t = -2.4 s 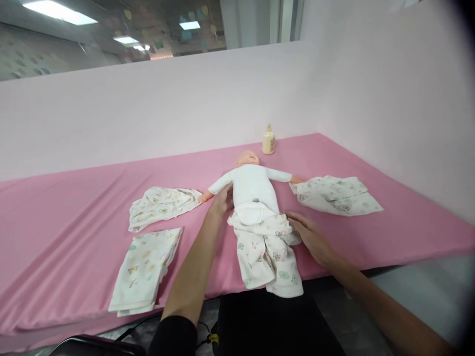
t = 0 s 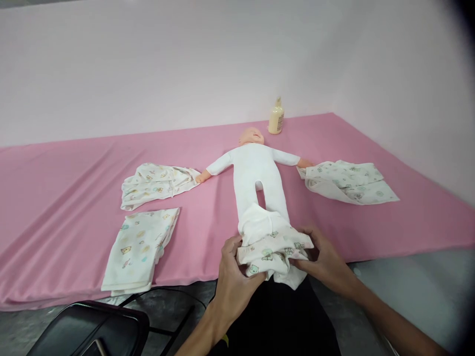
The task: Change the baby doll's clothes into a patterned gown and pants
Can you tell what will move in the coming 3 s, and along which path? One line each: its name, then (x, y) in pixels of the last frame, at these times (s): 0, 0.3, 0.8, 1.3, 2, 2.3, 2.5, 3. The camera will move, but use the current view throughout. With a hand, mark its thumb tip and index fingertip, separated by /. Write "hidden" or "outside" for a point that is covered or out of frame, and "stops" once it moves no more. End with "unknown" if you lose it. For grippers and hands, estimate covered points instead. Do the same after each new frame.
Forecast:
white baby pants with green print: (271, 247) (274, 254) (276, 256) (278, 262) (280, 294) (279, 304) (276, 321) (280, 328)
left hand: (261, 266)/(240, 236) (259, 267)/(233, 232) (267, 266)/(245, 245) (264, 272)/(247, 262) (259, 328)/(246, 296) outside/(240, 297) (213, 307)/(232, 299) (211, 320)/(205, 322)
right hand: (289, 257)/(293, 232) (297, 262)/(299, 255) (293, 266)/(291, 245) (294, 268)/(292, 257) (306, 310)/(303, 285) (327, 328)/(315, 289) outside/(333, 299) (350, 300)/(339, 299)

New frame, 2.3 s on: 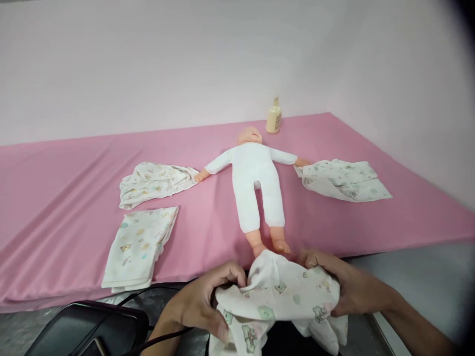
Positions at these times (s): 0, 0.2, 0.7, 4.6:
white baby pants with green print: (276, 297) (272, 307) (273, 294) (328, 152)
left hand: (227, 354)/(238, 291) (212, 298)/(231, 292) (211, 310)/(205, 313) (178, 224)/(181, 212)
right hand: (322, 318)/(311, 282) (366, 355)/(327, 290) (342, 289)/(332, 288) (333, 148)/(353, 142)

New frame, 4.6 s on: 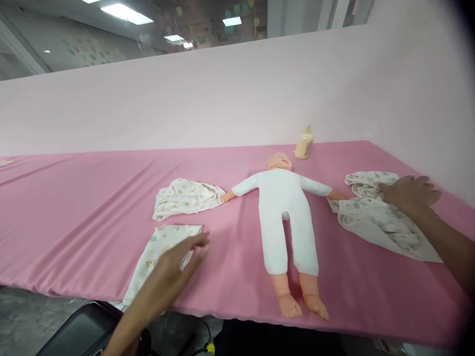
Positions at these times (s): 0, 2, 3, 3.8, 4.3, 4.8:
white baby pants with green print: (370, 184) hidden (380, 183) stops
white baby gown with colorful print: (187, 198) (280, 163) (217, 221) (225, 252) (205, 235) (243, 250)
left hand: (204, 250)/(207, 235) (307, 172)/(293, 141) (240, 162)/(240, 160) (238, 214)/(247, 206) unknown

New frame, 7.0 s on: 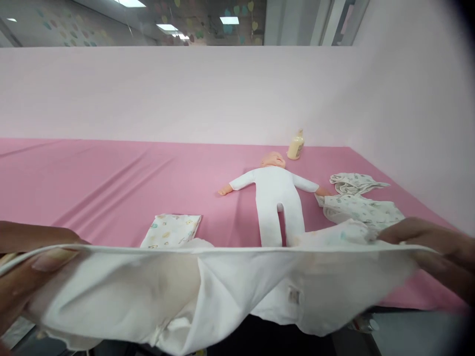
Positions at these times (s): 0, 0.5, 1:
white baby gown with colorful print: (208, 211) (211, 203) (214, 191)

